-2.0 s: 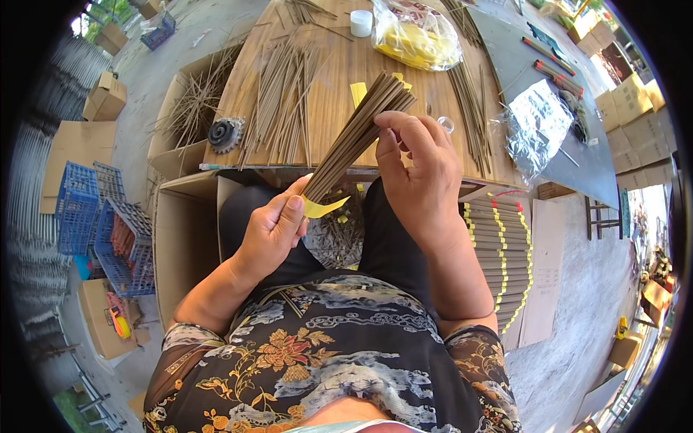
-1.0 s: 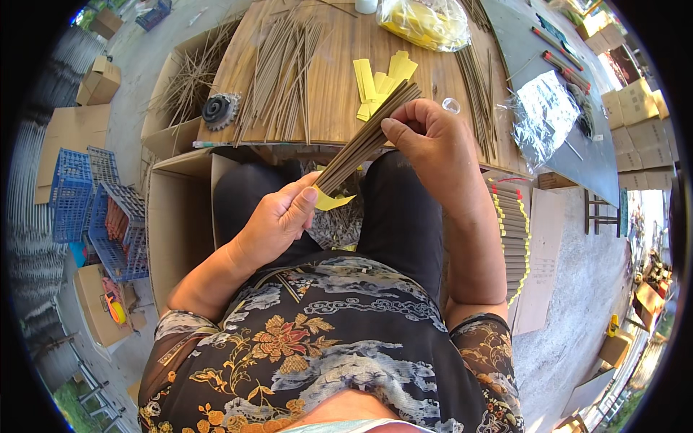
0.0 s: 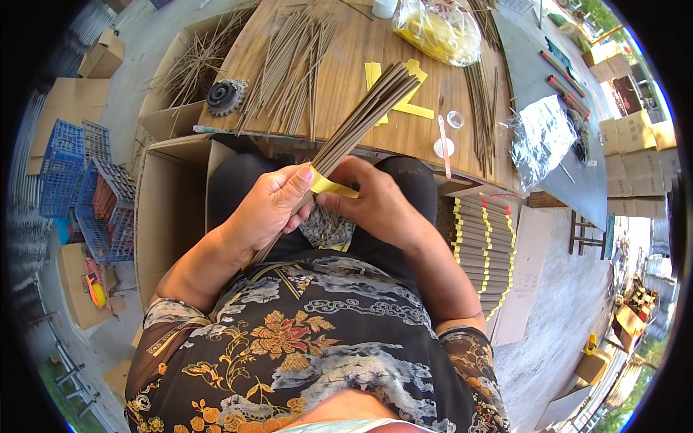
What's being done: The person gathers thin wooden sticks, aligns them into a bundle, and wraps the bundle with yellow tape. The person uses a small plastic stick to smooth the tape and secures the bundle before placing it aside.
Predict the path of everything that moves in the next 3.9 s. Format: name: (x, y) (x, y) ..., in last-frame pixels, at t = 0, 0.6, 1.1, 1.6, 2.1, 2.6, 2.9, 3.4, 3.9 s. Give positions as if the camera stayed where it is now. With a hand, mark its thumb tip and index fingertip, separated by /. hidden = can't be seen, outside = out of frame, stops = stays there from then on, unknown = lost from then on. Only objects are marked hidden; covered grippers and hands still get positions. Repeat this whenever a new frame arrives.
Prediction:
bundle of thin wooden sticks: (330, 157) (301, 138) (313, 139) (319, 141) (325, 144) (328, 147) (334, 145) (323, 134) (332, 120)
yellow tape strip: (330, 186) (372, 79) (350, 77) stops
single thin wooden stick: hidden hidden hidden hidden hidden hidden (409, 61) (465, 32) outside
left hand: (308, 167)/(326, 180) (290, 158)/(306, 165) (318, 165)/(325, 159) (323, 178)/(321, 161) (327, 183)/(321, 162) (326, 184)/(323, 161) (328, 184)/(324, 164) (328, 173)/(329, 161) (343, 138)/(340, 139)
right hand: (328, 191)/(334, 168) (376, 80)/(385, 80) (333, 87)/(332, 93) (389, 73)/(417, 59) (369, 91)/(379, 76) (375, 89)/(383, 91) (429, 36)/(429, 47) (552, 9)/(549, 10) unknown

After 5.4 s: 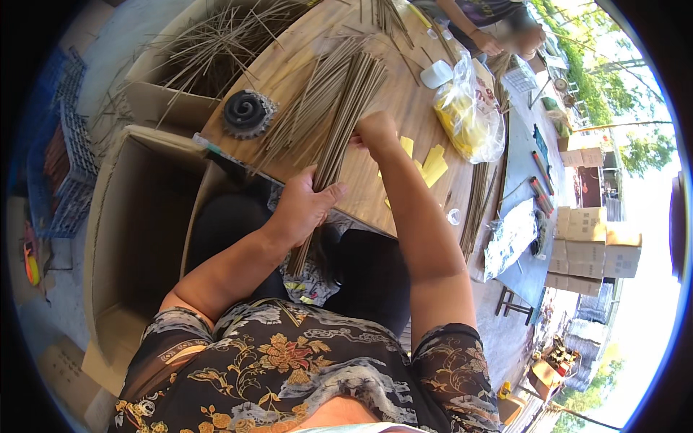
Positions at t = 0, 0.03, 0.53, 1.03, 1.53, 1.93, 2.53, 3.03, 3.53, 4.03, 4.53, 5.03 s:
bundle of thin wooden sticks: (330, 162) (331, 162) (331, 165) (340, 180) (352, 205) (347, 215) (342, 239) (326, 211) (328, 228) (341, 244) (340, 249) (326, 213)
single thin wooden stick: hidden hidden (401, 117) (353, 213) hidden hidden hidden hidden hidden hidden hidden hidden
left hand: (344, 185)/(337, 175) (344, 185)/(338, 175) (342, 175)/(344, 179) (340, 174)/(358, 184) (339, 185)/(368, 212) (338, 191)/(367, 218) (350, 195)/(361, 223) (351, 195)/(359, 203) (339, 166)/(357, 163) (320, 224)/(370, 174) (335, 208)/(371, 172) (356, 176)/(352, 168)
right hand: (348, 119)/(355, 132) (349, 120)/(354, 131) (398, 127)/(393, 127) (351, 214)/(360, 198) (355, 227)/(361, 210) (353, 218)/(356, 214) (357, 207)/(358, 205) (335, 276)/(338, 232) (324, 305)/(324, 296) (360, 301)/(328, 305) (359, 312)/(329, 306) (322, 292)/(335, 285)

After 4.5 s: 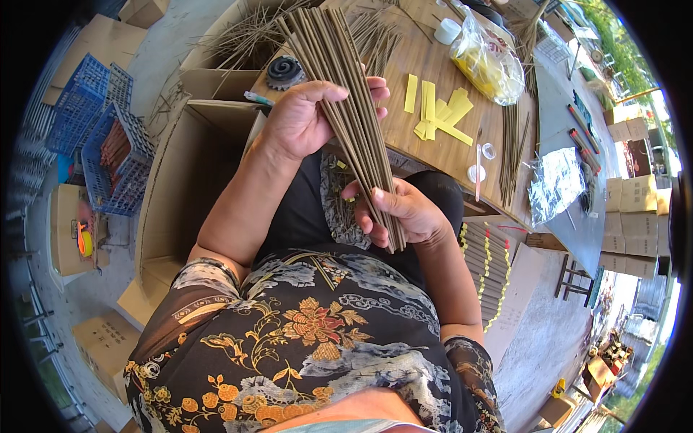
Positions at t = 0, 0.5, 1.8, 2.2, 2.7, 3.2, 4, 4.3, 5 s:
bundle of thin wooden sticks: (352, 128) (344, 113) (355, 116) (368, 117) (369, 127) (367, 129) (366, 130) (367, 134) (366, 138)
left hand: (340, 88)/(370, 71) (359, 75)/(359, 76) (379, 68)/(375, 70) (392, 68)/(392, 74) (389, 61)/(400, 70) (390, 66)/(400, 76) (379, 66)/(388, 76) (381, 65)/(398, 77) (383, 70)/(387, 80)
right hand: (377, 192)/(352, 196) (350, 194)/(364, 192) (345, 156)/(363, 157) (349, 157)/(361, 163) (347, 166)/(361, 171) (348, 166)/(361, 174) (348, 168)/(364, 173) (347, 174)/(361, 185) (346, 178)/(358, 186)

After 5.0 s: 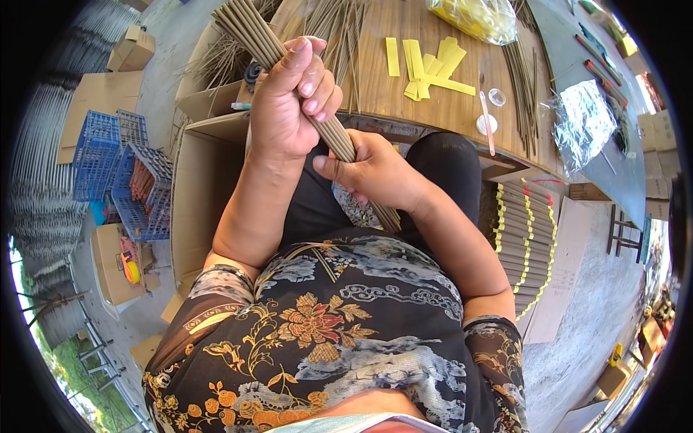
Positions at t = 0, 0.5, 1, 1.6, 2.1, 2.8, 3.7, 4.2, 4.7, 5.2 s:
bundle of thin wooden sticks: (321, 117) (321, 117) (318, 117) (315, 118) (314, 119) (310, 121) (308, 120) (309, 120) (298, 82) (279, 61)
left hand: (303, 45)/(315, 52) (300, 44)/(320, 44) (303, 48)/(320, 52) (295, 46)/(307, 51) (299, 48)/(307, 55) (283, 48)/(303, 52) (292, 54)/(303, 58) (288, 44)/(306, 49) (319, 49)/(334, 49) (314, 39)/(320, 38)

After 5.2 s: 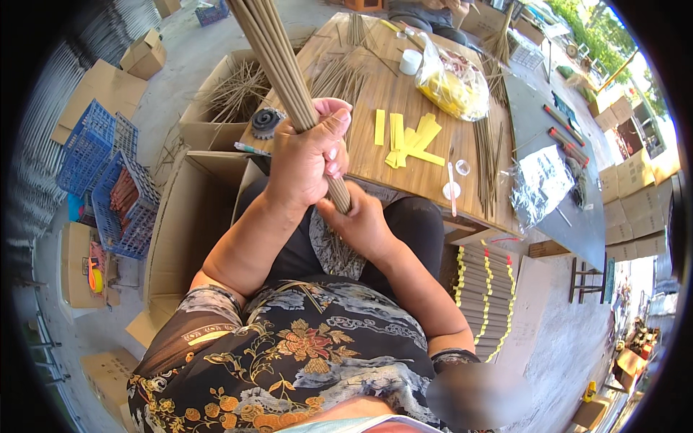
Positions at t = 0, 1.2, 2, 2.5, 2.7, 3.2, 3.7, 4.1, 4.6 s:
bundle of thin wooden sticks: (304, 117) (409, 151) (395, 174) (377, 185) (368, 183) (368, 183) (357, 156) (331, 131) (323, 136)
yellow tape strip: (379, 127) (379, 127) (379, 127) (379, 127) (379, 127) (379, 127) (379, 127) (381, 122) (371, 166)
left hand: (342, 110)/(344, 109) (383, 192)/(379, 170) (389, 220)/(383, 216) (361, 190)/(364, 208) (352, 185)/(356, 206) (345, 184)/(354, 214) (341, 167)/(348, 187) (320, 132)/(335, 154) (313, 126)/(331, 149)
right hand: (323, 209)/(336, 207) (413, 111)/(407, 141) (407, 122)/(402, 155) (399, 126)/(398, 156) (385, 128)/(387, 153) (379, 128)/(381, 161) (435, 80)/(417, 78) (368, 138)/(384, 128) (377, 183)/(377, 173)

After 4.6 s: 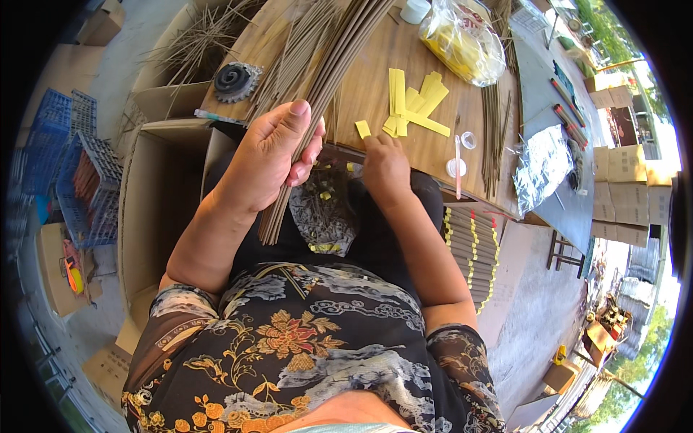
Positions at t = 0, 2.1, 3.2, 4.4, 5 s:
bundle of thin wooden sticks: (311, 114) (337, 179) (339, 186) (379, 219) (390, 235)
yellow tape strip: (364, 132) (330, 189) (330, 192) (332, 198) (342, 233)
left hand: (297, 101)/(322, 129) (315, 185)/(336, 170) (316, 181)/(341, 177) (362, 233)/(379, 185) (370, 246)/(377, 193)
right hand: (370, 152)/(370, 140) (334, 203)/(338, 215) (341, 216)/(342, 219) (372, 248)/(357, 228) (375, 272)/(362, 241)

